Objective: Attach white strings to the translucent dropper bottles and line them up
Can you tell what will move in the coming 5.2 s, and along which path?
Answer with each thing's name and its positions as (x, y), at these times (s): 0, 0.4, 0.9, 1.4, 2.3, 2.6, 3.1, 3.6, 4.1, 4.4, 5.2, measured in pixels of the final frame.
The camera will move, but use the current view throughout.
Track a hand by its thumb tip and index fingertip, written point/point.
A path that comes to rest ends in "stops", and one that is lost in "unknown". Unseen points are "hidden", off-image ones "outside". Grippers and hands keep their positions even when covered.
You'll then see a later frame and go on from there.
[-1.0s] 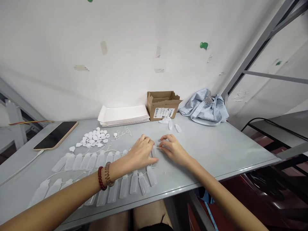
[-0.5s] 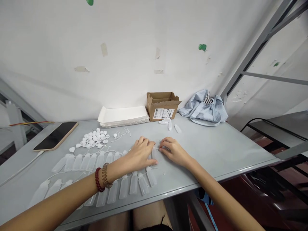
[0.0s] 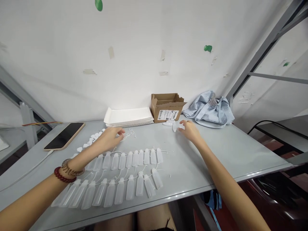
translucent dropper bottle: (181, 127) (181, 130) (158, 126) (148, 134) (150, 134) (150, 132) (154, 132) (157, 137) (165, 153) (166, 155) (165, 156)
white string: hidden (130, 133) (131, 134) (136, 137) (146, 133) (149, 132) (155, 131) (161, 129) (170, 145) (170, 147) (170, 150)
left hand: (125, 135)/(125, 135) (126, 136)/(128, 135) (135, 129)/(135, 132) (142, 131)/(143, 134) (148, 130)/(146, 137) (151, 137)/(151, 130) (155, 140)/(157, 131) (159, 144)/(158, 130) (167, 160)/(167, 148) (168, 162)/(167, 151) (123, 135)/(126, 136)
right hand: (180, 129)/(180, 125) (182, 132)/(182, 131) (158, 128)/(157, 126) (148, 136)/(147, 133) (148, 135)/(148, 134) (151, 133)/(150, 132) (152, 135)/(157, 132) (165, 125)/(165, 124) (172, 138)/(171, 136) (175, 144)/(173, 142) (179, 129)/(173, 125)

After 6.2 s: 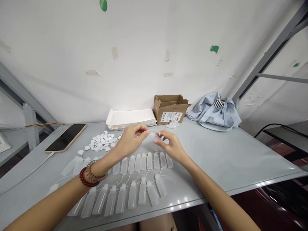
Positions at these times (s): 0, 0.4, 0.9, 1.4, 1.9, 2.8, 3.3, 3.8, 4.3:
translucent dropper bottle: (156, 137) (158, 137) (159, 140) (156, 138) (167, 167) (163, 189) (167, 185) stops
translucent dropper bottle: (171, 126) (171, 126) (171, 126) (171, 126) (171, 126) (171, 126) (171, 126) (170, 127) (166, 144)
white string: (151, 131) (156, 129) (160, 129) (160, 130) (176, 157) (171, 176) (175, 175) stops
white string: hidden hidden hidden hidden hidden (125, 140) (125, 140) (133, 132) (160, 136)
left hand: (149, 130)/(149, 133) (154, 133)/(154, 133) (157, 135)/(156, 136) (155, 145)/(156, 129) (166, 172)/(169, 158) (172, 199)/(166, 179) (118, 135)/(121, 137) (138, 132)/(139, 128) (154, 136)/(154, 139)
right hand: (154, 140)/(154, 138) (156, 139)/(154, 136) (155, 141)/(153, 138) (155, 141)/(153, 138) (176, 159)/(169, 152) (178, 172)/(177, 175) (178, 124)/(174, 123) (172, 130)/(171, 128) (167, 147)/(167, 146)

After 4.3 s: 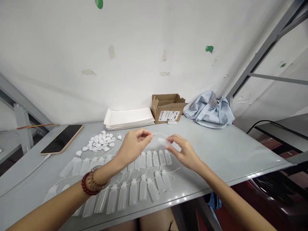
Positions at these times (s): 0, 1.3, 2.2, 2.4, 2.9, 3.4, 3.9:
translucent dropper bottle: (165, 142) (165, 148) (169, 150) (169, 152) (170, 157) (175, 165) (174, 172)
white string: (159, 134) (168, 141) (172, 139) (173, 141) (176, 141) (174, 149) (177, 160)
left hand: (153, 135)/(153, 138) (162, 147)/(159, 138) (167, 157)/(172, 144) (167, 159)/(173, 145) (169, 160)/(176, 145) (175, 171)/(181, 154) (173, 179)/(176, 162)
right hand: (166, 145)/(165, 144) (165, 152)/(165, 153) (167, 153)/(166, 154) (167, 155)/(168, 157) (166, 156)/(170, 159) (180, 153)/(176, 150) (177, 162)/(171, 164)

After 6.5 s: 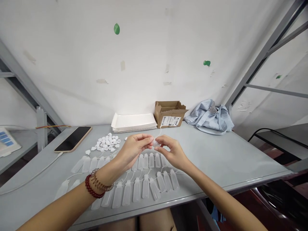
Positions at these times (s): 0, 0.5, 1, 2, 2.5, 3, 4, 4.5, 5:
translucent dropper bottle: (156, 142) (157, 144) (157, 140) (177, 151) (155, 137) (137, 133) (143, 136) (142, 136) (141, 139)
white string: (158, 133) (163, 136) (166, 135) (180, 148) (160, 138) (138, 127) (141, 130) stops
small white cap: (126, 138) (126, 138) (126, 138) (126, 138) (126, 138) (126, 138) (135, 138) (139, 137) (140, 139)
left hand: (155, 137)/(155, 140) (156, 139)/(157, 140) (158, 143)/(159, 135) (175, 158)/(178, 145) (153, 141)/(159, 130) (139, 148)/(146, 135) (137, 139)/(138, 141) (141, 138)/(138, 146) (141, 140)/(142, 144)
right hand: (155, 147)/(153, 143) (155, 148)/(154, 145) (158, 148)/(158, 144) (185, 145)/(186, 144) (155, 139)/(152, 130) (141, 137)/(140, 130) (147, 140)/(140, 136) (148, 141)/(139, 135) (144, 139)/(144, 134)

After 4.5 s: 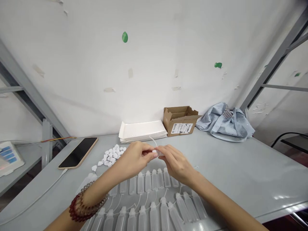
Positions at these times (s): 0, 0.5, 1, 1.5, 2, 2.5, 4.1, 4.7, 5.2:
translucent dropper bottle: (181, 179) (181, 179) (181, 179) (181, 179) (181, 179) (181, 179) (178, 148) (157, 158) (155, 164)
translucent dropper bottle: (159, 153) (160, 156) (160, 156) (161, 158) (161, 154) (171, 146) hidden (184, 148) (184, 148)
white string: (154, 141) (154, 143) (155, 145) (157, 143) (160, 141) hidden hidden (187, 144) (187, 144)
small white cap: (154, 152) (156, 155) (156, 156) (156, 158) (157, 154) (166, 144) hidden (181, 144) (181, 144)
small white cap: hidden hidden hidden hidden hidden hidden (129, 145) (152, 157) (152, 164)
left hand: (156, 153)/(153, 164) (156, 156)/(157, 160) (159, 156)/(151, 165) (156, 156)/(153, 166) (159, 154)/(150, 167) (148, 152)/(148, 152) (128, 150)/(123, 150) (151, 161)/(148, 166) (150, 164)/(152, 168)
right hand: (163, 155)/(153, 149) (160, 155)/(158, 147) (160, 157)/(157, 149) (161, 156)/(160, 152) (160, 156)/(161, 152) (169, 145)/(169, 140) (176, 150)/(174, 150) (160, 160)/(151, 155) (155, 164)/(152, 157)

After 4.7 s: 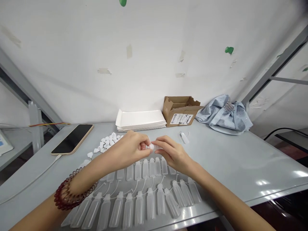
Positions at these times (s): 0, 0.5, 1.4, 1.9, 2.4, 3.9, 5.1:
translucent dropper bottle: (172, 169) (172, 169) (172, 169) (172, 169) (172, 169) (172, 169) (180, 155)
translucent dropper bottle: (157, 147) (154, 154) (155, 151) (158, 152) (160, 151) (183, 134) (182, 133)
small white cap: (152, 146) (151, 153) (151, 151) (153, 152) (156, 150) (181, 133) (180, 132)
small white cap: hidden hidden hidden hidden hidden (125, 141) (129, 146)
left hand: (150, 150)/(147, 155) (150, 153)/(151, 157) (156, 156)/(148, 154) (157, 152)/(148, 163) (159, 149)/(147, 162) (114, 154)/(117, 152) (124, 149)/(124, 150)
right hand: (159, 149)/(150, 144) (154, 153)/(151, 146) (155, 151)/(152, 143) (158, 153)/(154, 143) (158, 152)/(155, 143) (183, 135)/(184, 131) (176, 150)/(177, 150)

